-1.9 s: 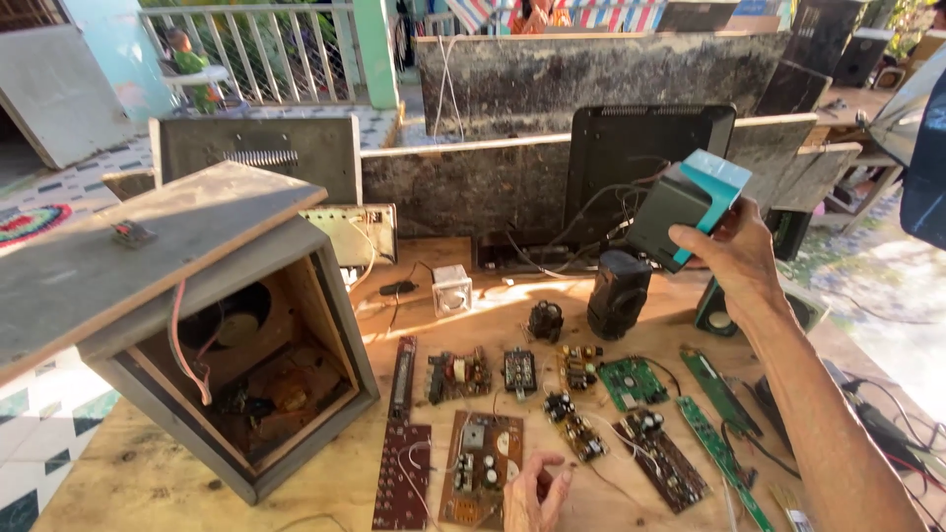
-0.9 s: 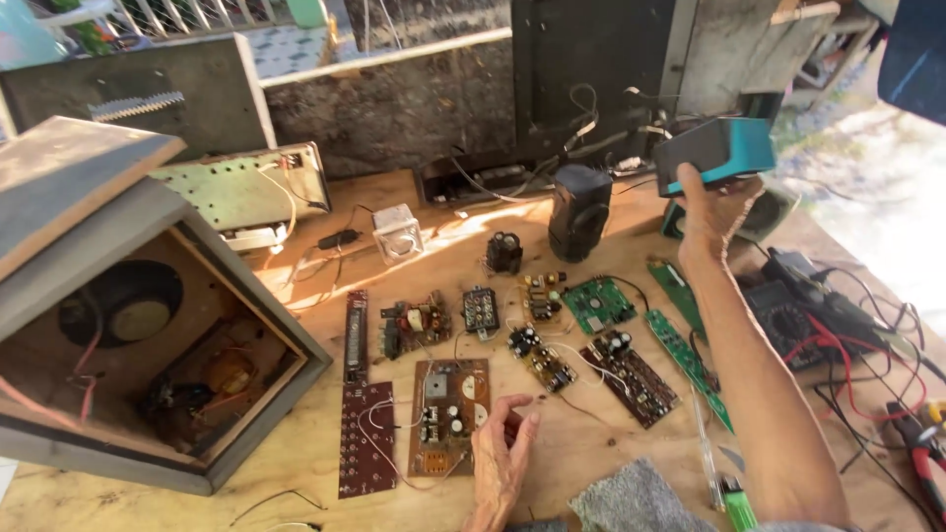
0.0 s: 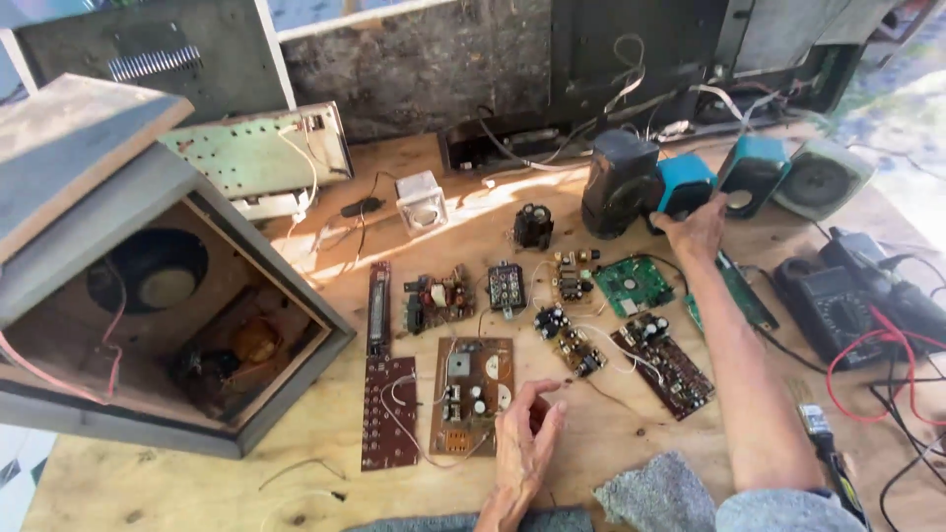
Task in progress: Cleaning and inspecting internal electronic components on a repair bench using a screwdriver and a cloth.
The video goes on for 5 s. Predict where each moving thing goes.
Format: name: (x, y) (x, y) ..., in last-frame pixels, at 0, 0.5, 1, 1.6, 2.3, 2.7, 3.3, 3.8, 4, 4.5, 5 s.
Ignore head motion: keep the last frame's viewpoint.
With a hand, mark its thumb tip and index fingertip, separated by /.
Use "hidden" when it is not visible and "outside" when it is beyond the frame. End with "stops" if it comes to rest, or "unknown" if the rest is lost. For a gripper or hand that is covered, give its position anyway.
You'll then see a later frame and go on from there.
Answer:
paintbrush with black handle: (822, 436) (822, 436) (822, 436) (822, 436) (822, 436) (841, 435) outside (873, 500) (887, 496) (878, 471) (878, 471)
right hand: (655, 212)/(720, 193) (691, 241)/(734, 211) (776, 336)/(786, 310) (804, 357)/(801, 347) (841, 377)/(837, 373) (832, 458)/(850, 452) outside outside/(885, 520) outside/(897, 514) (854, 498)/(859, 488) (784, 531)/(790, 495)

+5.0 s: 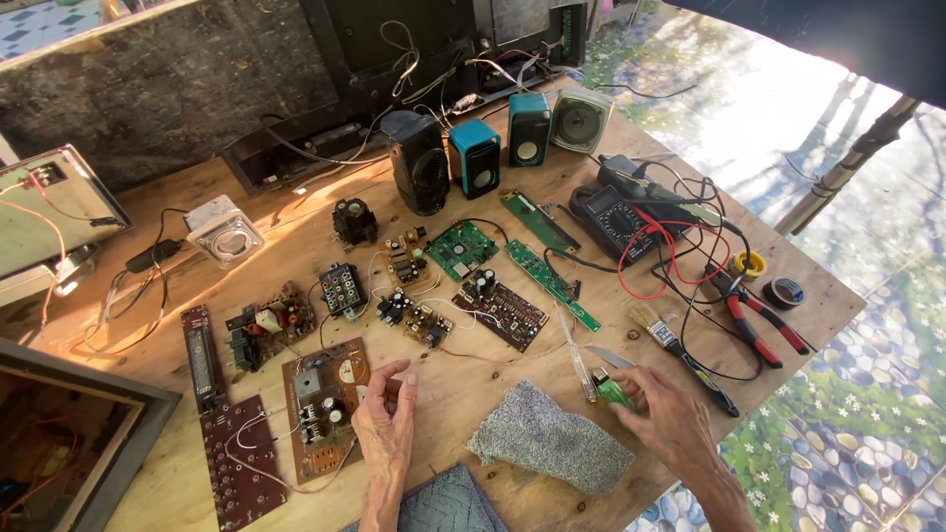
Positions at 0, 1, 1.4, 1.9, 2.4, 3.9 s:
green lighter: (612, 392) (651, 365) (638, 366) (622, 368) (622, 368) hidden
clear-handled screwdriver: (579, 364) (578, 342) (588, 355) (601, 371) stops
left hand: (412, 377)/(405, 365) (408, 377)/(407, 367) (406, 381)/(406, 369) (402, 383)/(404, 374) (399, 391)/(406, 374) outside
right hand: (613, 413)/(610, 382) (586, 373)/(581, 337) unknown

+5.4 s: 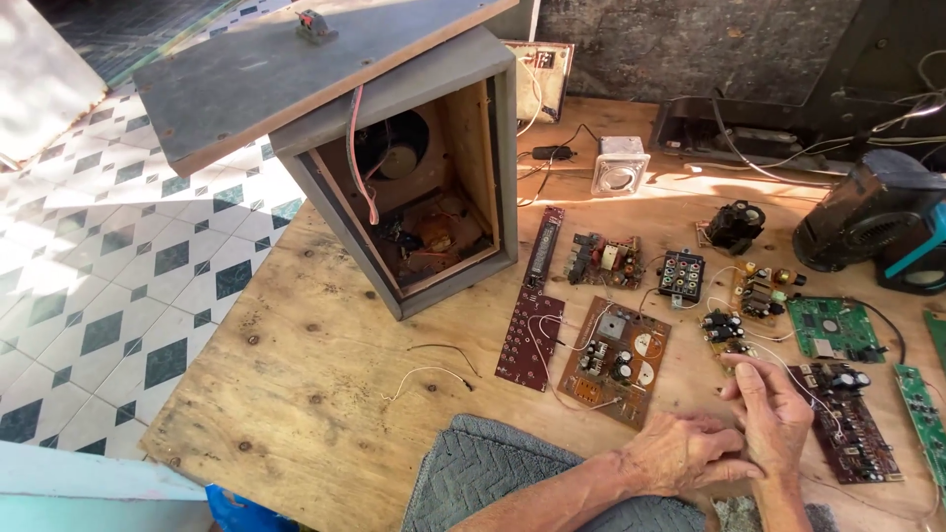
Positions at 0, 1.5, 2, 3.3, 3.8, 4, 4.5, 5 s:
left hand: (754, 476)/(733, 454) (744, 474)/(722, 456) (748, 473)/(722, 456) (750, 471)/(723, 457) (754, 485)/(726, 467) (745, 485)/(722, 467) (745, 509)/(723, 480) (754, 504)/(731, 476)
right hand: (739, 375)/(730, 363) (723, 374)/(714, 365) (725, 376)/(715, 366) (712, 377)/(703, 368) (711, 388)/(703, 374) (676, 388)/(669, 372) (611, 388)/(619, 350) (614, 381)/(619, 355)

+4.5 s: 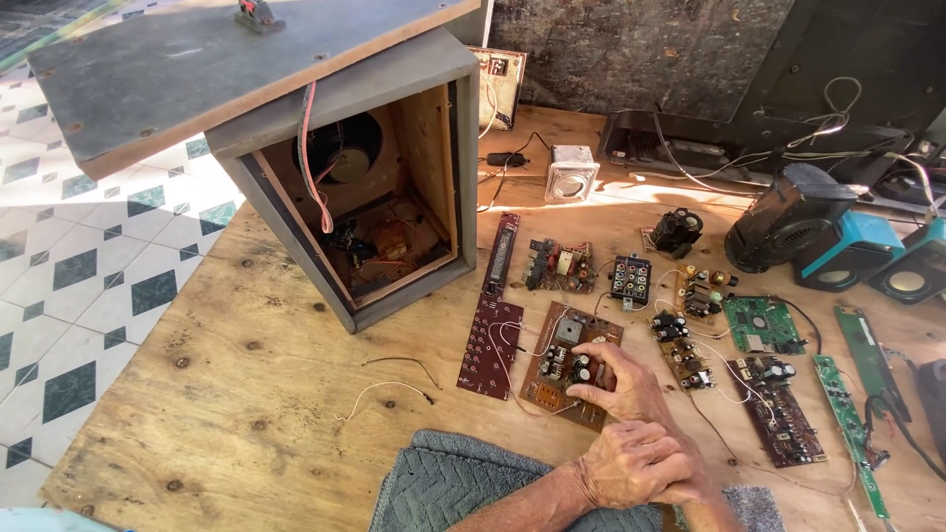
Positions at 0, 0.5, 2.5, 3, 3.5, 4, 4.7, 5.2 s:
right hand: (570, 388)/(577, 350) (573, 381)/(577, 355) (573, 379)/(578, 355) (572, 379)/(576, 354) (571, 380)/(576, 355) (626, 346)/(632, 307) (919, 250)/(909, 216) (745, 296)/(736, 268)

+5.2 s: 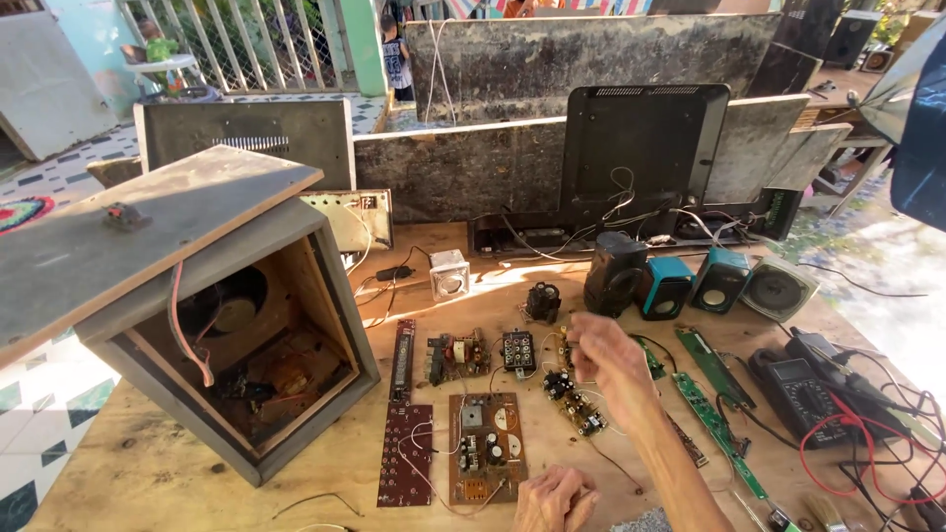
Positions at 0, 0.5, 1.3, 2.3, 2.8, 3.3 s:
left hand: (597, 488)/(586, 491) (592, 485)/(587, 478) (619, 523)/(600, 503) (621, 520)/(599, 508) stops
right hand: (579, 346)/(571, 326) (586, 424)/(575, 406) (656, 400)/(644, 385) (631, 442)/(634, 415) (605, 442)/(593, 396) (591, 442)/(586, 409)

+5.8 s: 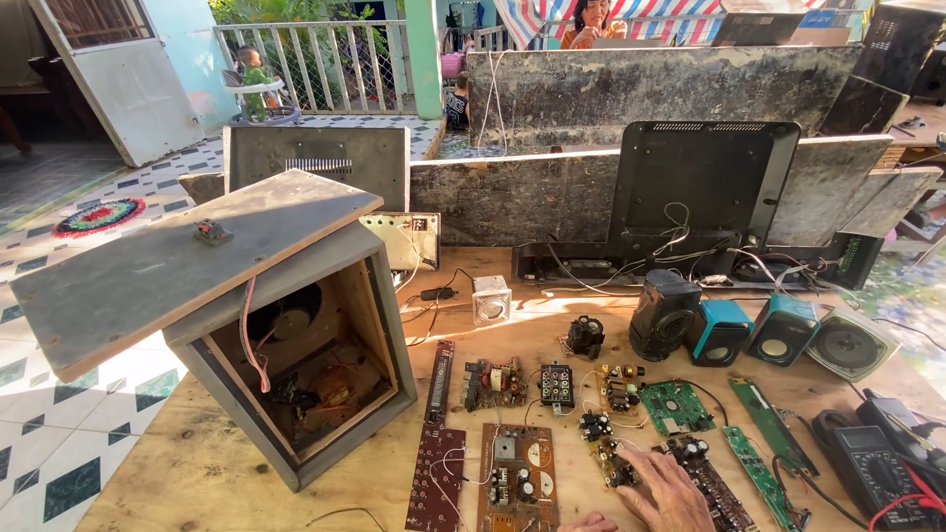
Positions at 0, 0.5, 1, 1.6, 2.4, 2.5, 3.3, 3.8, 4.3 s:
right hand: (621, 486)/(616, 447) (621, 486)/(616, 447) (622, 489)/(618, 451) (630, 487)/(628, 452) (634, 480)/(635, 447) (635, 481)/(634, 448) (634, 486)/(635, 444) (663, 339)/(703, 305) (652, 309)/(697, 282)

